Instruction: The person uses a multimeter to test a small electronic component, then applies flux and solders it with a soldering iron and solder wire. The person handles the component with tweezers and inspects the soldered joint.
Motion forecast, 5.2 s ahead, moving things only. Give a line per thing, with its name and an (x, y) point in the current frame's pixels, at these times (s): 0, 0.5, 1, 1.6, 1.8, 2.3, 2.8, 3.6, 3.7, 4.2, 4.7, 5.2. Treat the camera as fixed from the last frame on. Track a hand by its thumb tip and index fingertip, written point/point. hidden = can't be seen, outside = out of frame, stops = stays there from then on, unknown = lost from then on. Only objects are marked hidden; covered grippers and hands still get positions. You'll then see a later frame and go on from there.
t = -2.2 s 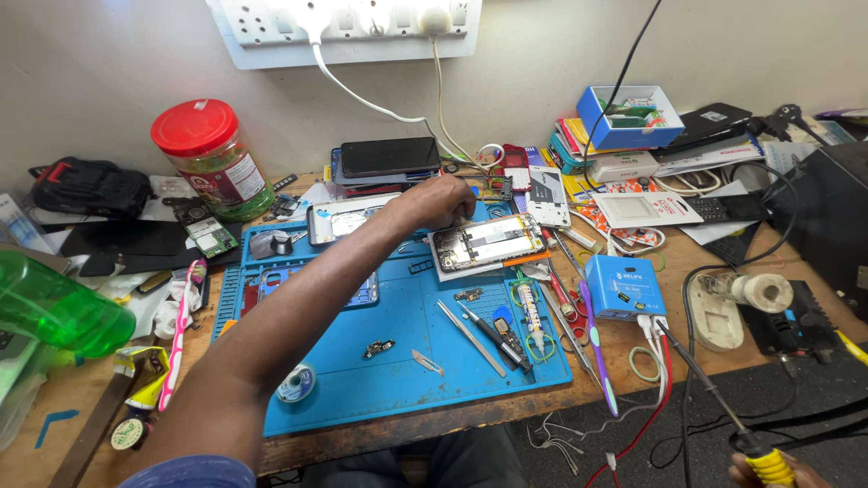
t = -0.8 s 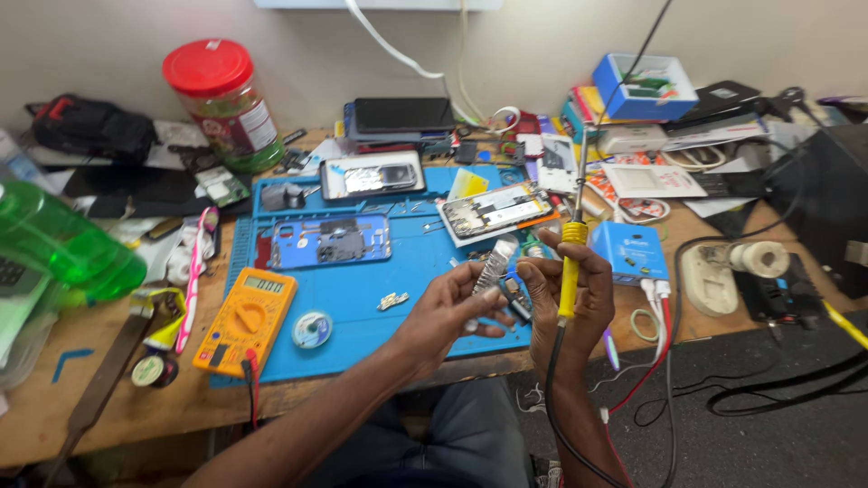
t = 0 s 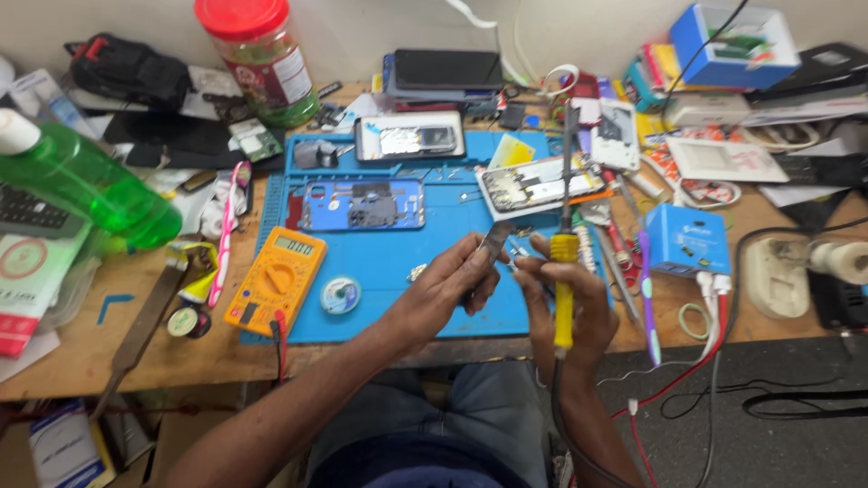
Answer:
yellow-handled soldering iron: (564, 251) (562, 249) (617, 297) (595, 345) (596, 345) (582, 332) (581, 331) (575, 328) (575, 327) (597, 337) (527, 318) (525, 310)
tube wound with solder wire: (486, 253) (484, 244) (453, 237) (462, 240) (455, 250) (450, 246) stops
small circuit board: (418, 272) (418, 272) (418, 272) (418, 272) (418, 272) (418, 272) (435, 286) stops
left hand: (481, 250)/(500, 262) (472, 246)/(495, 261) (452, 234)/(450, 228) (438, 249)/(459, 227) (427, 258)/(441, 237) (411, 296)/(411, 273) (416, 291)/(410, 273) (418, 292)/(412, 275) (418, 293)/(412, 276) (418, 293)/(415, 283) (419, 294)/(413, 285) (416, 295)/(418, 277)
right hand: (521, 278)/(554, 267) (512, 276)/(551, 264) (601, 345)/(619, 312) (598, 366)/(615, 350) (600, 362)/(611, 345) (601, 338)/(601, 328) (602, 339)/(601, 324) (595, 337)/(595, 322) (594, 336)/(595, 321) (624, 347)/(612, 333) (544, 320)/(547, 310) (539, 308)/(544, 305)

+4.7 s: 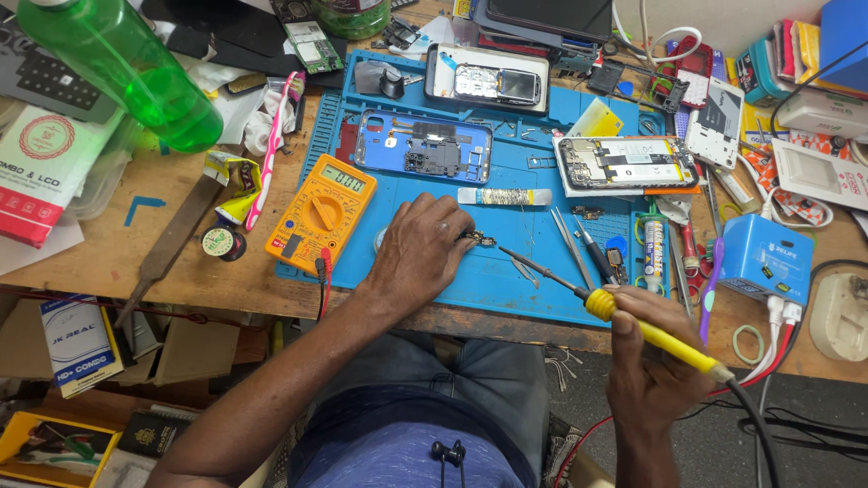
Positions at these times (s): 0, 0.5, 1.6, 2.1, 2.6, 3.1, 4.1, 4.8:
yellow-handled soldering iron: (601, 304) (605, 296) (580, 277) (576, 274) (579, 269) (576, 267) (641, 298) (629, 293)
left hand: (471, 246)/(466, 235) (468, 247)/(474, 228) (461, 243)/(481, 239) (462, 243)/(482, 240) (462, 244)/(482, 241) (461, 244)/(482, 240) (470, 245)/(473, 227) (471, 245)/(473, 228)
right hand: (623, 311)/(626, 299) (626, 299)/(628, 295) (596, 278)/(604, 269) (593, 272)/(598, 267) (598, 264)/(600, 256) (593, 263)/(597, 258) (664, 301)/(667, 300) (650, 296)/(655, 295)

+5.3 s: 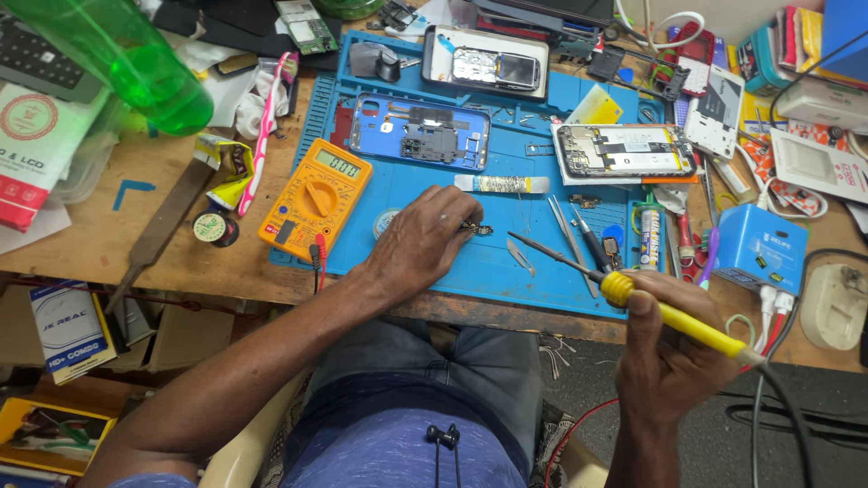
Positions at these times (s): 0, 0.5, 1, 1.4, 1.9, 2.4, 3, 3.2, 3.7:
yellow-handled soldering iron: (617, 287) (579, 272) (574, 267) (573, 265) (581, 257) (614, 262) (652, 291) (660, 294) (674, 298)
left hand: (467, 237)/(472, 221) (463, 238)/(480, 230) (465, 237)/(480, 230) (466, 237)/(481, 231) (466, 237)/(480, 231) (467, 238)/(483, 229) (471, 238)/(473, 221) (474, 231)/(476, 211) (464, 218)/(478, 201)
right hand: (640, 291)/(642, 286) (595, 275)/(603, 268) (590, 269)/(598, 263) (589, 265)/(596, 260) (597, 248)/(599, 244) (636, 258)/(636, 254) (684, 294)/(680, 288) (691, 299)/(689, 291) (704, 305)/(695, 299)

